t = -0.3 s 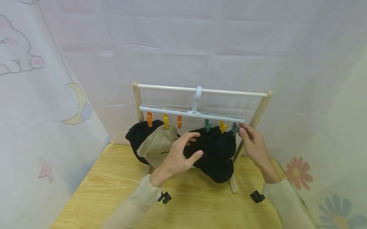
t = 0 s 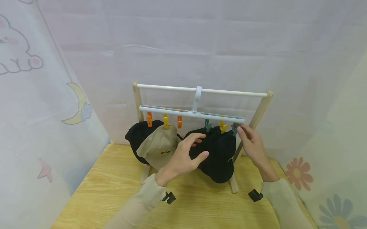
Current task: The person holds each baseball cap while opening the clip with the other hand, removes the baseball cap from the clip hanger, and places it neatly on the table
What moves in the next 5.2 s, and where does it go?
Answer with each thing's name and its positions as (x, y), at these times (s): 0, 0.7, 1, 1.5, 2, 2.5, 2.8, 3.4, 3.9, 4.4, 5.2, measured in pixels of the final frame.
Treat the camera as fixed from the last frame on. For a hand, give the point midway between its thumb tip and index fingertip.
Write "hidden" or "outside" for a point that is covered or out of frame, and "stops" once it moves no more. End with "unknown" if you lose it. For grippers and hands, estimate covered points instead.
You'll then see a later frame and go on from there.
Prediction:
black baseball cap with white letter: (221, 158) (221, 158) (221, 158) (221, 158) (225, 161) (225, 160) (224, 160) (224, 162) (225, 165) (223, 169) (221, 175)
left hand: (211, 145) (224, 146) (226, 146) (227, 145) (233, 144) (233, 142) (232, 143) (233, 145) (234, 147) (233, 150) (230, 156)

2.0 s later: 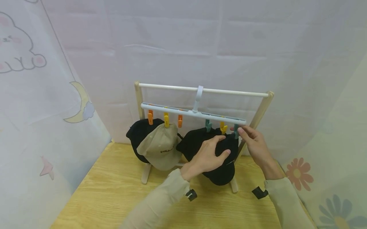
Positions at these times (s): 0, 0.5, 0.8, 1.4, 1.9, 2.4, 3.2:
black baseball cap with white letter: (224, 160) (224, 160) (224, 160) (223, 162) (225, 165) (222, 169) (221, 175)
left hand: (232, 144) (233, 142) (232, 143) (233, 145) (234, 148) (233, 150) (229, 155)

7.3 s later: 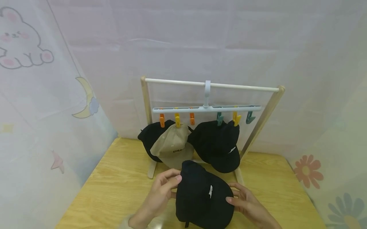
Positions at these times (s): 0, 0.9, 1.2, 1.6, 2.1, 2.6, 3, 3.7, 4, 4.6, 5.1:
black baseball cap with white letter: (202, 197) (186, 196) (184, 197) (179, 199) (174, 201) (172, 202) (169, 202) (166, 203) (172, 206) stops
left hand: (187, 178) (167, 179) (162, 180) (158, 182) (156, 186) (154, 185) (151, 187) (147, 187) (148, 184) (149, 174) (162, 168)
right hand: (231, 193) (216, 194) (211, 196) (204, 199) (198, 201) (196, 202) (195, 203) (194, 201) (197, 199) (212, 186) (219, 180)

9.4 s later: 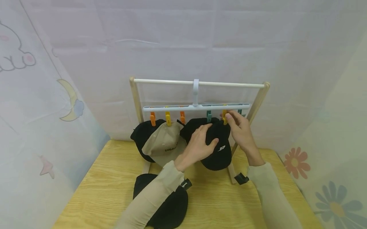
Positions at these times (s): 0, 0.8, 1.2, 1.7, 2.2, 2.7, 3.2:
black baseball cap with white letter: (217, 146) (217, 149) (216, 149) (215, 150) (215, 153) (215, 158) hidden

